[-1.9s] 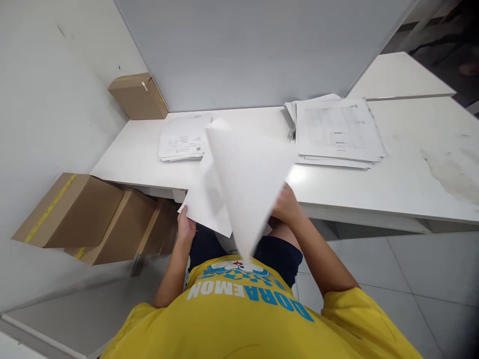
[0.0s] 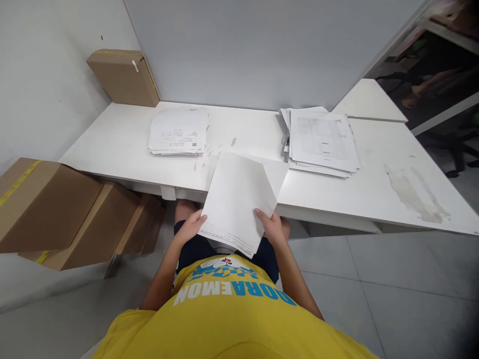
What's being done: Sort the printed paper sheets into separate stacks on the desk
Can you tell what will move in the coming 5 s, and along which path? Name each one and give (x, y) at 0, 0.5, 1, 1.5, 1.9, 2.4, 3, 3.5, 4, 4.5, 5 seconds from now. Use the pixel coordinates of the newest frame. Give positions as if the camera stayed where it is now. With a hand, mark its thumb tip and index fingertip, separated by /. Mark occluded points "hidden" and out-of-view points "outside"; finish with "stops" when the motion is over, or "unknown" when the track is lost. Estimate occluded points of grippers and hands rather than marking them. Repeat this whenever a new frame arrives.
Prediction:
white printed sheets: (238, 202) (268, 193) (279, 181) (277, 179) (276, 176) (277, 176) (351, 176) (323, 134) stops
left hand: (211, 215)/(212, 215) (237, 194)/(238, 195) (235, 160)/(237, 154) (235, 162)/(237, 158) (233, 163)/(236, 160) (233, 163)/(235, 161) (232, 161)/(233, 158) (231, 162)/(231, 159) (231, 164)/(233, 160) (197, 147)/(192, 135) (172, 140)/(174, 137)
right hand: (256, 208)/(255, 206) (278, 214)/(275, 210) (274, 203)/(275, 200) (272, 201)/(273, 198) (272, 200)/(272, 198) (270, 202)/(271, 199) (310, 201)/(311, 199) (346, 151)/(352, 147) (338, 138)/(353, 128) (254, 192)/(253, 180) (256, 197)/(252, 189)

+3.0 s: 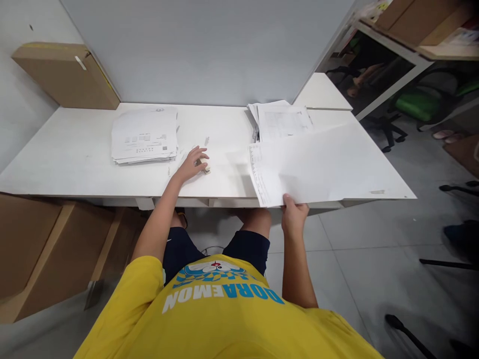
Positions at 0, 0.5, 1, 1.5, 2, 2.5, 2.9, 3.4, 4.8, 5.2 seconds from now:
white printed sheets: (314, 168) (287, 130) (284, 130) (289, 129) stops
printed sheet with round stamp: (144, 135) (144, 135) (144, 135) (144, 135) (141, 138) (167, 178) (184, 196) (240, 186) hidden hidden
sheet with printed table: hidden hidden hidden hidden hidden (136, 136) (136, 136) (136, 136) (254, 200) (278, 147)
left hand: (207, 165)/(208, 162) (206, 165)/(207, 163) (207, 167)/(208, 163) (169, 154)/(162, 142) (138, 149)/(141, 146) (180, 210)/(183, 204) (198, 239)/(202, 230) (159, 162)/(160, 157) (225, 198)/(223, 186) (230, 158)/(225, 142)
right hand: (284, 195)/(284, 192) (308, 144)/(312, 140) (300, 133)/(310, 123) (232, 194)/(230, 181) (235, 198)/(230, 190) (206, 193)/(195, 194) (204, 201)/(202, 199) (254, 201)/(252, 199) (268, 210)/(265, 203) (285, 183)/(280, 177)

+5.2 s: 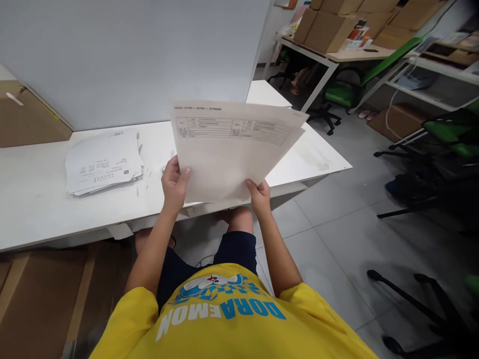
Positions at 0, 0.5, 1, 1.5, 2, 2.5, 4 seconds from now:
sheet with printed table: (227, 152) (208, 157) (221, 185) (219, 182) (220, 184) (223, 183) (249, 138)
left hand: (188, 169)/(182, 156) (176, 171)/(176, 168) (168, 166)/(170, 160) (175, 174)/(177, 168) (177, 176)/(178, 170) (181, 177)/(183, 176) (179, 183)/(180, 184)
right hand: (246, 180)/(243, 176) (229, 175)/(227, 177) (228, 209)/(227, 206) (223, 201)/(223, 199) (224, 200)/(224, 197) (226, 201)/(225, 197) (231, 132)/(227, 131)

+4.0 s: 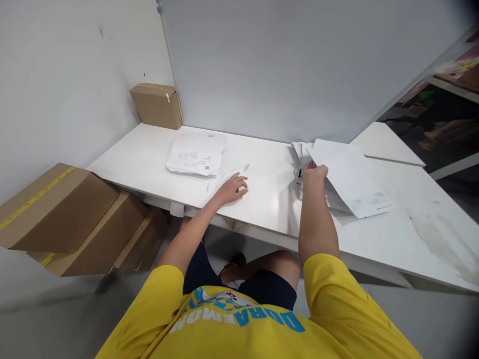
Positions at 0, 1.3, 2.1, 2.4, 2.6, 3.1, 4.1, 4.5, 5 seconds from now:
sheet with printed table: (347, 177) (356, 179) stops
printed sheet with round stamp: (196, 153) (196, 153) (232, 193) (250, 205) (253, 210) (266, 225) hidden hidden hidden
printed sheet with round stamp: hidden hidden (195, 154) (195, 154) (195, 154) (243, 164) (308, 236) (404, 208) (308, 180)
left hand: (247, 190)/(246, 191) (201, 175)/(206, 169) (215, 205)/(227, 197) (197, 176)/(204, 170) (201, 177)/(205, 171) (242, 202)/(244, 199) (258, 210)/(247, 197) (296, 197)/(293, 168) (268, 196)/(268, 183)
right hand: (323, 162)/(319, 159) (284, 193)/(280, 191) (246, 200)/(247, 195) (267, 215)/(268, 206) (273, 223)/(274, 212) (282, 234)/(283, 224) (325, 256)/(318, 246) (398, 249)/(394, 245) (321, 216)/(318, 209)

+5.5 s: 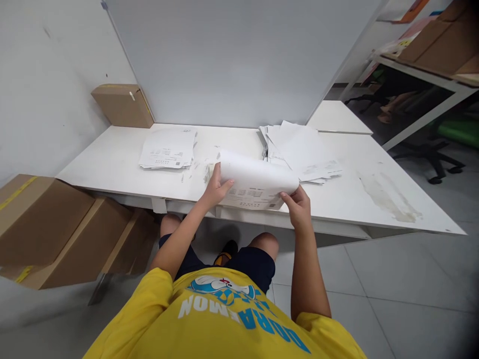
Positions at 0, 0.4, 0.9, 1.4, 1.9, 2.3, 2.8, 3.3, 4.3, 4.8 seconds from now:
printed sheet with round stamp: (257, 181) (257, 194) (270, 207) (266, 200) (264, 204) (262, 203) (259, 200) (258, 203) (307, 147) (304, 150)
left hand: (235, 177)/(231, 161) (237, 178)/(242, 166) (219, 195)/(221, 191) (215, 190)/(216, 182) (211, 191)/(212, 181) (213, 189)/(215, 182) (211, 182)/(218, 175) (209, 185)/(219, 178) (208, 186)/(216, 178) (207, 185)/(215, 179)
right hand: (280, 191)/(281, 182) (280, 222)/(278, 209) (253, 231)/(259, 223) (249, 222)/(255, 213) (245, 223)/(253, 215) (244, 221)/(250, 211) (242, 217)/(248, 209) (242, 218)/(248, 211) (286, 149)/(290, 141) (272, 129)/(262, 129)

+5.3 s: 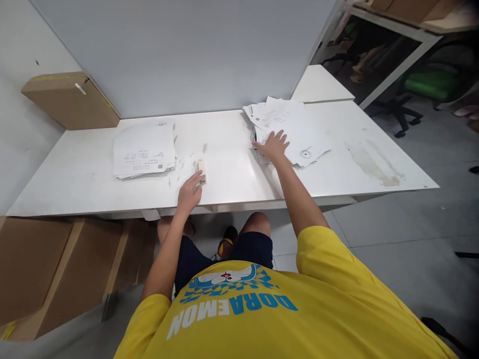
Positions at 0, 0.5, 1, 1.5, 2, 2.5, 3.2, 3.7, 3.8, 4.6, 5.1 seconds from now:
printed sheet with round stamp: (144, 149) (144, 149) (144, 149) (144, 149) (150, 173) (214, 200) (262, 204) (242, 220) (249, 228) hidden hidden
printed sheet with round stamp: hidden hidden hidden hidden (96, 172) (96, 172) (140, 156) (308, 243) (298, 239) (262, 229) (271, 231)
left hand: (198, 185)/(206, 177) (197, 185)/(204, 177) (193, 183)/(198, 172) (156, 177)/(158, 164) (160, 200)/(162, 188) (216, 250)/(220, 235) (156, 173)/(160, 172) (245, 224)/(251, 222) (241, 226)/(245, 225) (218, 240)/(213, 230) (226, 222)/(225, 228)
right hand: (253, 144)/(274, 133) (254, 141)/(263, 135) (241, 151)/(251, 138) (242, 175)/(241, 172) (233, 184)/(226, 183) (234, 208)/(232, 204) (276, 219)/(276, 213) (284, 217)/(275, 211) (283, 217)/(274, 211) (270, 219)/(269, 215) (269, 219)/(269, 212)

